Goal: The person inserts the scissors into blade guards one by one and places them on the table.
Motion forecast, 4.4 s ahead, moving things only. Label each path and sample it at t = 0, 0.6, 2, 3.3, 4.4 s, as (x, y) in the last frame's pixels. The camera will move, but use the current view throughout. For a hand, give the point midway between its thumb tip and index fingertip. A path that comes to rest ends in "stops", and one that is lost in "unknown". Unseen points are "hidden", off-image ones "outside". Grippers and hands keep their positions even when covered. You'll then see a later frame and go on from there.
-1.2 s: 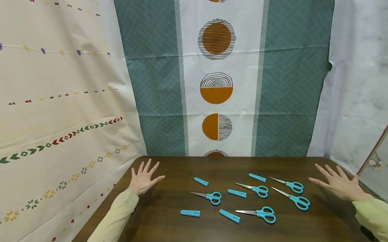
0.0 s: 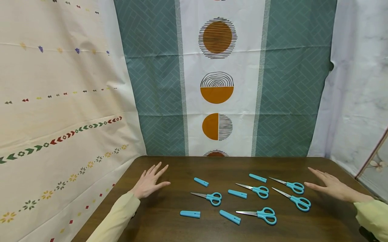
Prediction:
blue blade guard: (190, 214) (190, 214) (190, 214) (192, 213) (192, 205)
left hand: (166, 175) (174, 178) (189, 200) (191, 213) (190, 205)
right hand: (309, 175) (305, 177) (302, 199) (300, 203) (301, 200)

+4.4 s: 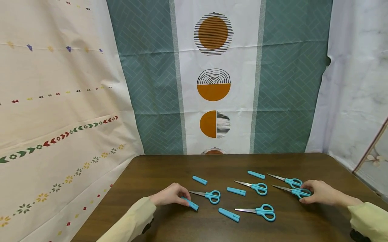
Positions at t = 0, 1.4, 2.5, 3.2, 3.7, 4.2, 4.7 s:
blue-handled scissors: (295, 192) (287, 177) (273, 171) (264, 169) (262, 169) (258, 167) (254, 169)
blue blade guard: (190, 204) (195, 183) (199, 179) (199, 177) (202, 175) (203, 171) (206, 169)
left hand: (188, 204) (194, 185) (198, 181) (198, 180) (200, 177) (203, 172) (205, 170)
right hand: (300, 196) (290, 179) (275, 175) (267, 173) (265, 172) (261, 171) (257, 172)

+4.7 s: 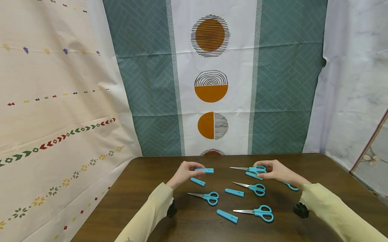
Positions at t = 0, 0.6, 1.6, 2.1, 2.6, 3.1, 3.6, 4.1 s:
blue-handled scissors: (252, 169) (245, 170) (241, 171) (238, 172) (235, 172) stops
blue blade guard: (204, 170) (206, 170) (208, 170) (210, 172) (212, 172) (213, 172) stops
left hand: (203, 172) (205, 172) (207, 172) (209, 173) (210, 173) (212, 173) stops
right hand: (255, 173) (248, 174) (243, 174) (242, 175) (238, 176) (237, 176) stops

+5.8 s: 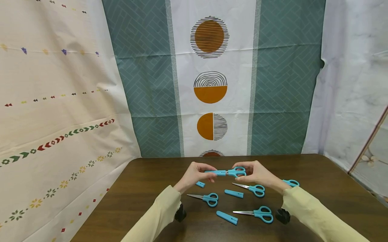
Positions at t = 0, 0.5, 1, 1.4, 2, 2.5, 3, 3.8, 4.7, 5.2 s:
blue-handled scissors: (231, 173) (230, 173) (229, 174) (227, 173) (224, 173) (220, 174) (213, 175) (204, 175) (190, 181) (183, 182)
blue blade guard: (216, 173) (217, 173) (216, 174) (215, 173) (211, 173) (208, 174) (202, 175) (193, 176) (180, 181) (174, 182)
left hand: (214, 174) (216, 174) (215, 174) (214, 174) (209, 175) (205, 176) (199, 177) (190, 177) (175, 182) (169, 184)
right hand: (233, 176) (232, 177) (231, 176) (231, 174) (228, 174) (224, 175) (218, 175) (210, 175) (194, 183) (187, 186)

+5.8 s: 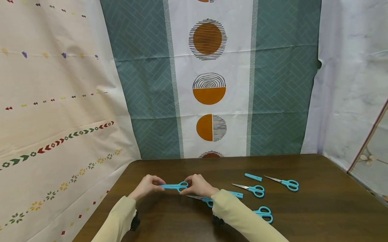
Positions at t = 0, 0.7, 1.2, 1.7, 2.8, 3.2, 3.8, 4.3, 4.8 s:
blue-handled scissors: (177, 187) (173, 190) (173, 192) (174, 194) stops
blue blade guard: (168, 187) (164, 190) (165, 192) (166, 193) stops
left hand: (163, 188) (159, 192) (159, 195) (160, 197) (160, 198) (160, 197) (165, 189) (173, 186) (179, 185)
right hand: (180, 191) (176, 194) (176, 197) (177, 199) (180, 200) (177, 195) (179, 187) (186, 182) (196, 179)

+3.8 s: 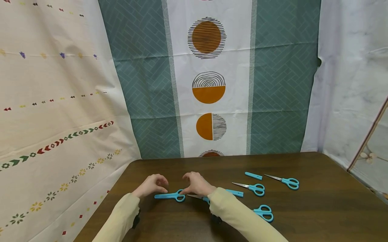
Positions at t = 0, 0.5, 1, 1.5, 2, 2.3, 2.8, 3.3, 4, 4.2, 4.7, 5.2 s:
left hand: (166, 188) (173, 185) (179, 184) (186, 183) (191, 182) (191, 182) (195, 182) stops
right hand: (180, 187) (187, 181) (196, 179) (202, 178) (205, 179) (207, 181) (209, 190) (210, 194) (208, 199) stops

